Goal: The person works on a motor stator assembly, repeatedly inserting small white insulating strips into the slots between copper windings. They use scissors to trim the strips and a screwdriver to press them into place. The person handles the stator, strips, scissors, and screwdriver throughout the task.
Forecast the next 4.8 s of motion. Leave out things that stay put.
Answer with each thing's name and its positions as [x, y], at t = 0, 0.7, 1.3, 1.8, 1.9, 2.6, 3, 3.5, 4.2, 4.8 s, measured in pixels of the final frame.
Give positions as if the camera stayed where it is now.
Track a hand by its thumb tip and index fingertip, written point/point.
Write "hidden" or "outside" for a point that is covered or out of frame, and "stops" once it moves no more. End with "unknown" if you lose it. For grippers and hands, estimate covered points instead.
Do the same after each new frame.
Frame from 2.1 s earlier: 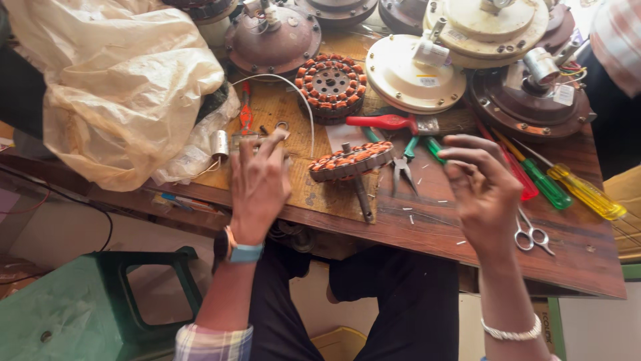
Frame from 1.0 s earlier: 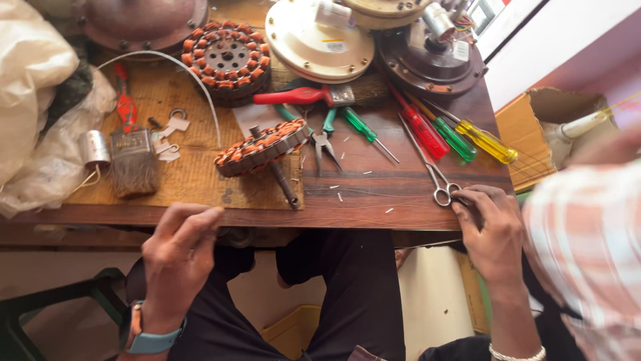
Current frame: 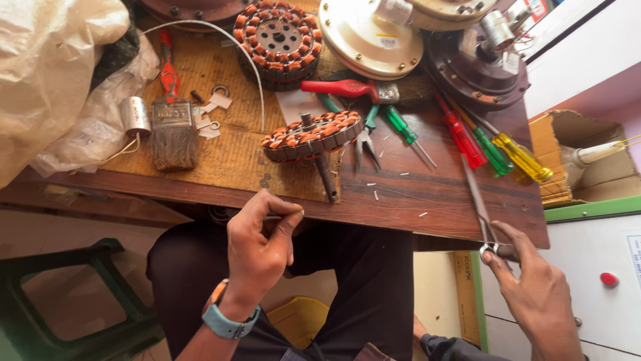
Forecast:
silver scissors: [480, 214] [363, 272] [367, 273] [433, 259] [462, 189] stops
copper-wound stator with shaft: [312, 136] [312, 136] [312, 136] [312, 136] [312, 136] [312, 136] [312, 136] [312, 136] [328, 137] [327, 130]
small white insulating strip: hidden [358, 227] [361, 222] [368, 226] [365, 233] [356, 233] [344, 226] [399, 193] [354, 141] [354, 153]
left hand: [300, 213]/[298, 216] [350, 225]/[352, 225] [357, 222]/[357, 221] [358, 225]/[364, 223] [357, 230]/[363, 225] [354, 237]/[358, 224] [343, 236]/[341, 203] [334, 222]/[324, 201] [308, 153]/[338, 116] [328, 163]/[342, 112]
right hand: [487, 256]/[502, 224] [356, 337]/[337, 291] [361, 332]/[348, 301] [436, 288]/[424, 250] [470, 239]/[468, 203] [367, 229]/[366, 209] [359, 241]/[353, 220] [407, 189]/[387, 183] [358, 141]/[367, 138] [359, 147]/[363, 144]

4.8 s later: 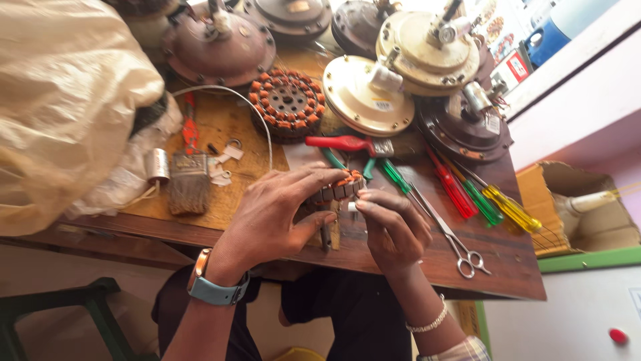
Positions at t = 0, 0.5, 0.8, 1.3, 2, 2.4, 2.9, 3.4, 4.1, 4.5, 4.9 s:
small white insulating strip: [353, 207] [343, 206] [343, 204] [339, 203] [340, 202] [337, 202] [330, 208] [332, 214] [335, 210] [335, 209] [338, 204]
left hand: [329, 215]/[342, 171] [331, 209]/[343, 168] [323, 211]/[337, 172] [319, 209]/[334, 170] [320, 208]/[335, 170] [319, 208]/[335, 169] [322, 215]/[333, 180] [334, 227]/[322, 183] [334, 208]/[324, 177] stops
right hand: [358, 200]/[361, 199] [347, 203]/[351, 202] [349, 207]/[352, 206] [348, 209]/[349, 203] [345, 212]/[345, 204] [345, 211]/[340, 203] [338, 218]/[330, 210] [336, 226]/[334, 183] [336, 218]/[340, 179] [338, 212]/[341, 178] [343, 208]/[344, 174]

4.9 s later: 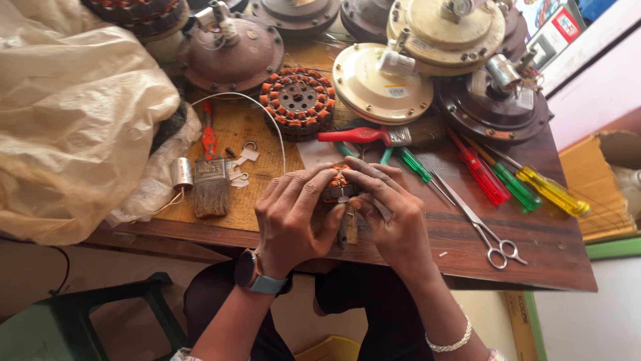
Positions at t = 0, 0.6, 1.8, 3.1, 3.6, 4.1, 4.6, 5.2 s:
small white insulating strip: [343, 200] [340, 203] [341, 202] [342, 195] [341, 202] [348, 201] [356, 201] [353, 199]
left hand: [340, 206]/[328, 172] [334, 212]/[326, 174] [339, 204]/[328, 171] [339, 200]/[333, 162] [338, 199]/[328, 169] [350, 209]/[333, 169] [357, 208]/[348, 169] [347, 193]/[344, 168]
right hand: [348, 203]/[346, 169] [340, 205]/[342, 173] [346, 205]/[348, 173] [351, 200]/[349, 167] [346, 199]/[346, 172] [349, 202]/[351, 170] [357, 200]/[361, 169] [355, 199]/[361, 171]

